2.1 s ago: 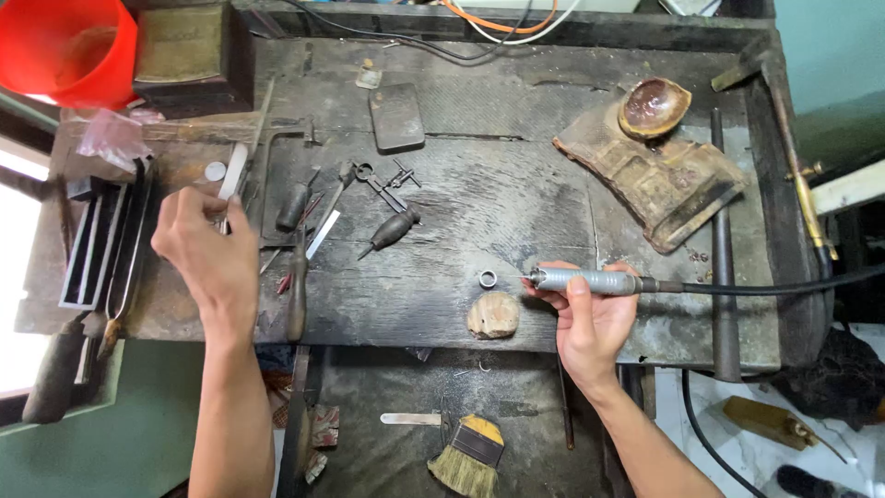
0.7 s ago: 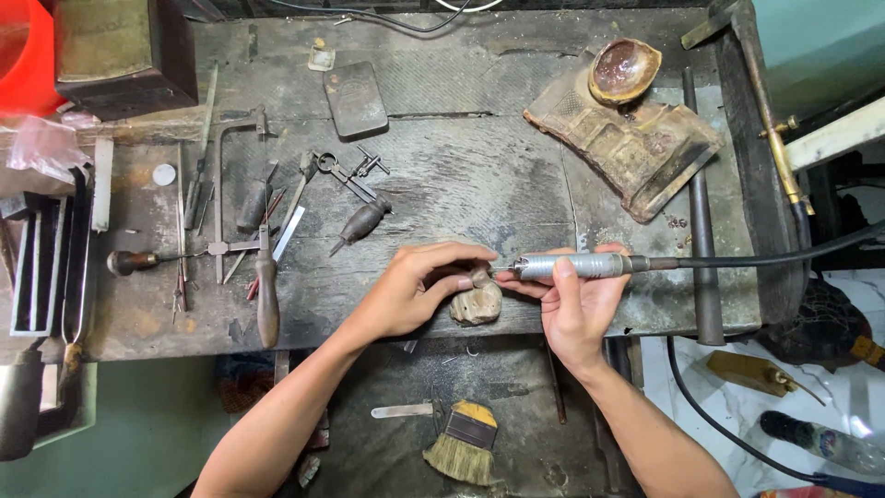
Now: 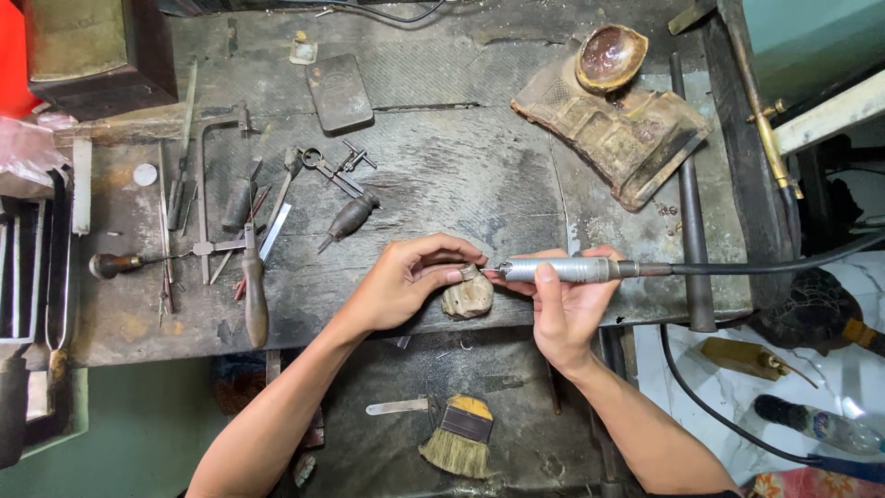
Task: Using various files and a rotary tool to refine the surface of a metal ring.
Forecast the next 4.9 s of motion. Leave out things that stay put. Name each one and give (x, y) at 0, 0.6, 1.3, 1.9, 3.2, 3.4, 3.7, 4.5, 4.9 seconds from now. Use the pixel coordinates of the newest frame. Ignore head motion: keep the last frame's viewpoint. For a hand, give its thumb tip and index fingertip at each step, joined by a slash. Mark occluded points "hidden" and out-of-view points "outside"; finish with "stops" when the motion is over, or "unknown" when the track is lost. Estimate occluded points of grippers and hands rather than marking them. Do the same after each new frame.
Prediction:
silver rotary tool handpiece: (561, 270) (560, 271) (557, 280) (556, 280) (547, 285) (547, 285) (546, 284) (562, 293) (561, 291)
left hand: (462, 273)/(477, 251) (462, 278)/(477, 249) (468, 278)/(470, 273) (469, 280)/(467, 276) (467, 285)/(466, 281) (468, 285)/(467, 281) (467, 285)/(466, 279) (472, 293)/(472, 271) (459, 274)/(472, 268)
right hand: (548, 267)/(586, 255) (545, 268)/(584, 257) (537, 277)/(583, 267) (529, 275)/(579, 264) (508, 281)/(555, 269) (506, 280)/(554, 268) (507, 280)/(555, 269) (536, 290)/(580, 280) (532, 286)/(575, 278)

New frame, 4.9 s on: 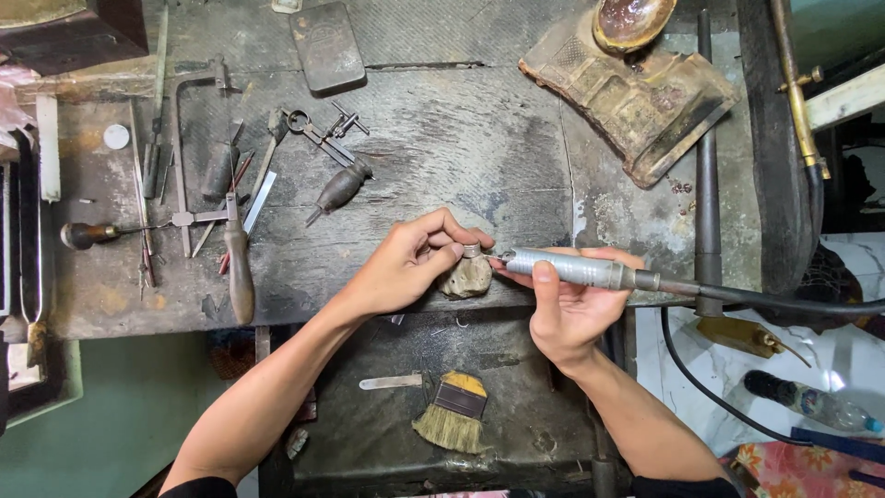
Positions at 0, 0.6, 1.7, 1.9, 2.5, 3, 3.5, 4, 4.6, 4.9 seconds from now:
silver rotary tool handpiece: (570, 270) (562, 266) (552, 257) stops
left hand: (460, 248)/(473, 241) (464, 253)/(472, 242) (466, 255)/(466, 253) (466, 254)/(464, 253) stops
right hand: (539, 264)/(586, 256) (529, 259)/(577, 249) (506, 258)/(521, 243) (505, 258)/(517, 242) (502, 257)/(509, 243) (493, 260)/(508, 243) (489, 256)/(499, 240) (488, 254)/(498, 239) (488, 253)/(497, 239) (496, 253)/(502, 240)

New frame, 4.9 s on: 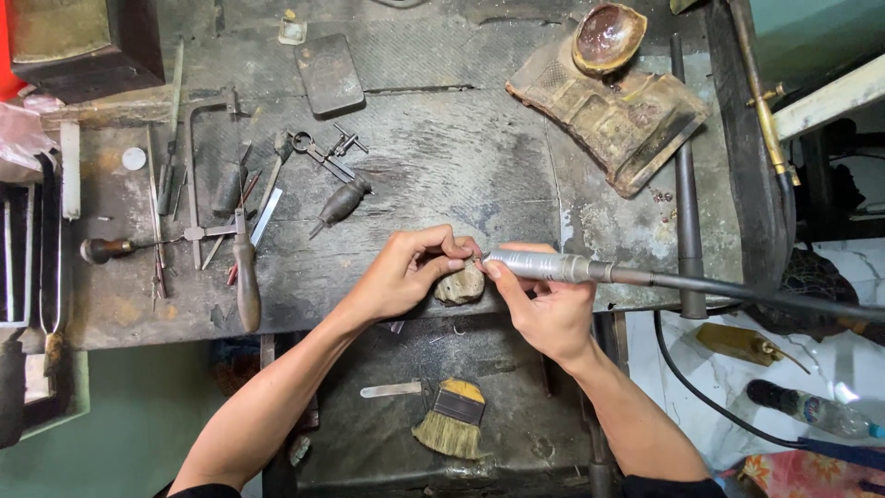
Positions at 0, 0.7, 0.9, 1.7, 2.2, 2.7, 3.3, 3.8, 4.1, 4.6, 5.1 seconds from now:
silver rotary tool handpiece: (539, 266) (569, 263) (570, 262) (560, 258) (549, 259) (556, 259) (550, 284) (532, 295) (532, 300) (543, 291) (548, 277)
metal ring: (469, 261) (459, 254) (437, 253) (412, 251) (412, 251) (412, 251) (412, 251) (412, 251) (412, 251) (412, 251) (432, 252)
white abrasive stick: (71, 169) (71, 169) (71, 169) (71, 169) (71, 169) (49, 143) (370, 257) (446, 273) (452, 279) (320, 227) (291, 229)
left hand: (463, 265)/(457, 266) (451, 258)/(455, 230) (434, 256)/(443, 224) (320, 270)/(323, 226) (58, 188)/(27, 174) (66, 180)/(40, 189) (358, 300)/(361, 274) (430, 309)/(436, 295) (417, 292)/(419, 278) (319, 255)/(311, 245) (428, 258)/(446, 241)
right hand: (491, 262)/(496, 250) (525, 250)/(542, 233) (527, 252)/(562, 238) (512, 254)/(566, 244) (509, 269)/(545, 240) (512, 269)/(519, 245) (505, 287)/(551, 273) (492, 302)/(534, 286) (497, 302)/(541, 284) (502, 295)/(550, 273) (537, 277)/(564, 257)

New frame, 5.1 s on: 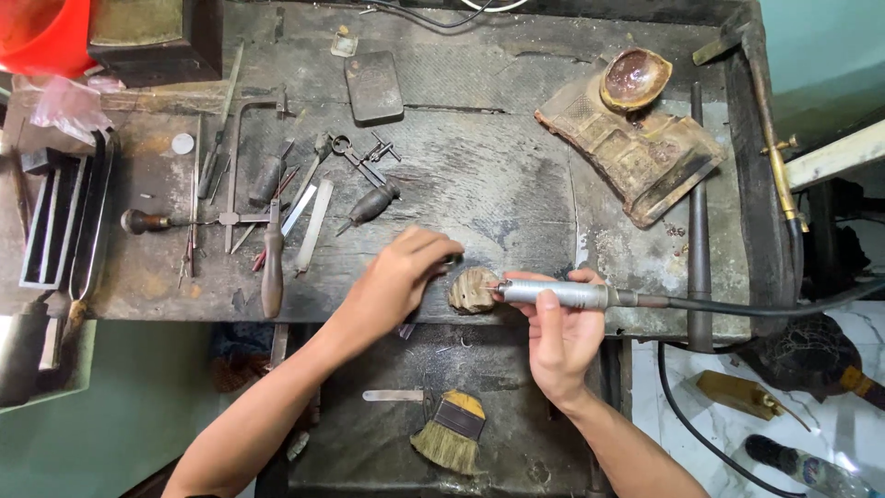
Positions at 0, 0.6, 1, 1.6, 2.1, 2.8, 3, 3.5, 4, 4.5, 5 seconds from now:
metal ring: (451, 259) (490, 268) stops
left hand: (445, 265)/(464, 251) (484, 270)/(485, 267) (485, 272)/(482, 270) (484, 274)/(483, 274) (484, 278)/(484, 278) (487, 274)/(485, 272) (483, 270)/(491, 264) (484, 271)/(487, 267) (485, 273)/(486, 272) stops
right hand: (547, 292)/(573, 276) (538, 281)/(576, 281) (531, 283)/(570, 285) (520, 288)/(539, 274) (517, 285)/(532, 273) (523, 285)/(540, 275) (531, 288)/(550, 278) (531, 288)/(545, 277) (526, 289)/(542, 277) (519, 292)/(539, 280) (516, 291)/(536, 280)

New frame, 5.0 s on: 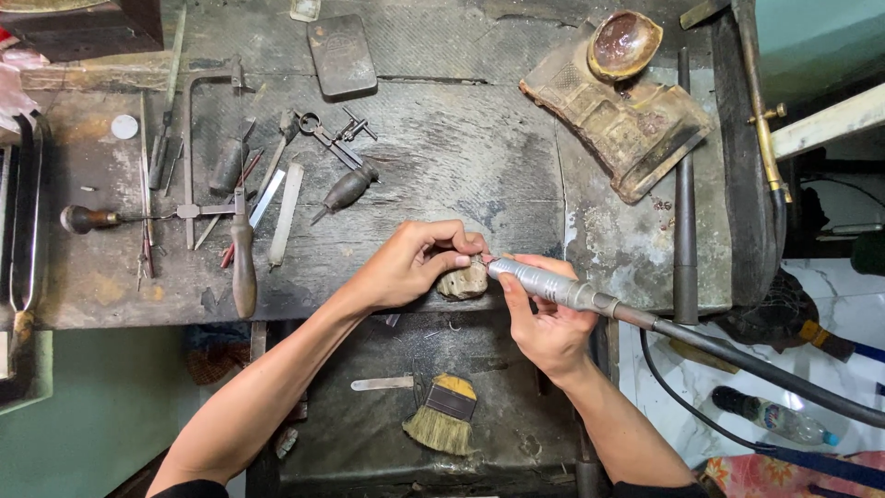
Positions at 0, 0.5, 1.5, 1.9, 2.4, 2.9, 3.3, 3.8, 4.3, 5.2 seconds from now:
left hand: (470, 261)/(470, 261) (467, 259)/(475, 255) (465, 250)/(474, 235) (467, 251)/(476, 240) (468, 262)/(472, 255) (470, 263)/(469, 261) (471, 262)/(468, 262) (470, 264)/(465, 265) (470, 264)/(465, 264) (461, 254)/(467, 231)
right hand: (502, 278)/(524, 265) (515, 278)/(530, 266) (517, 273)/(532, 264) (518, 272)/(532, 266) (516, 275)/(530, 266) (515, 275)/(530, 267) (515, 277)/(531, 267) (505, 276)/(522, 264) (506, 276)/(522, 262) (522, 277)/(539, 267)

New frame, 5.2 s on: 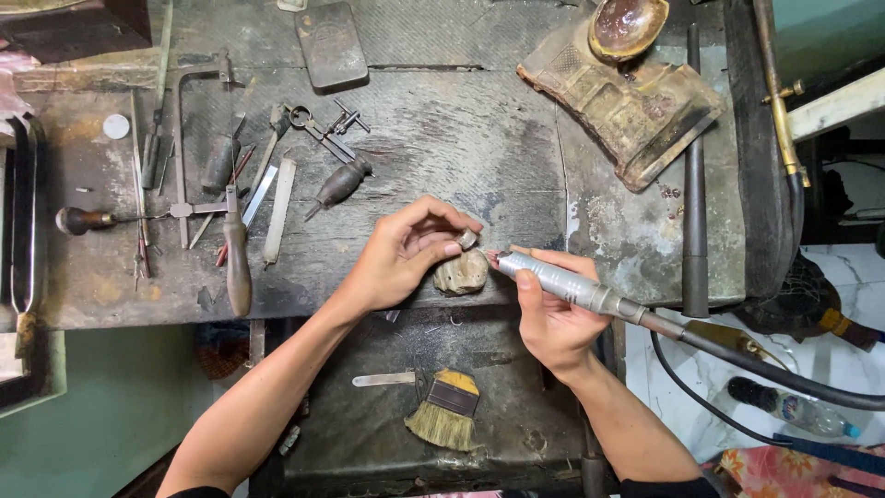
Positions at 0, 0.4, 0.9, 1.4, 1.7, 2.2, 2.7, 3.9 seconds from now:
silver rotary tool handpiece: (556, 282) (561, 269) (559, 267) (557, 267) (559, 266) (548, 275) (546, 277) (533, 285)
left hand: (458, 246)/(464, 222) (461, 252)/(468, 214) (460, 255)/(467, 217) (461, 255)/(469, 217) (460, 254)/(468, 216) (470, 262)/(466, 247) (461, 258)/(456, 255) (462, 259)/(458, 259)
right hand: (520, 269)/(537, 258) (531, 261)/(550, 247) (531, 259)/(548, 245) (528, 259)/(546, 243) (531, 257)/(549, 241) (517, 268)/(540, 261) (517, 268)/(544, 263) (484, 274)/(519, 265)

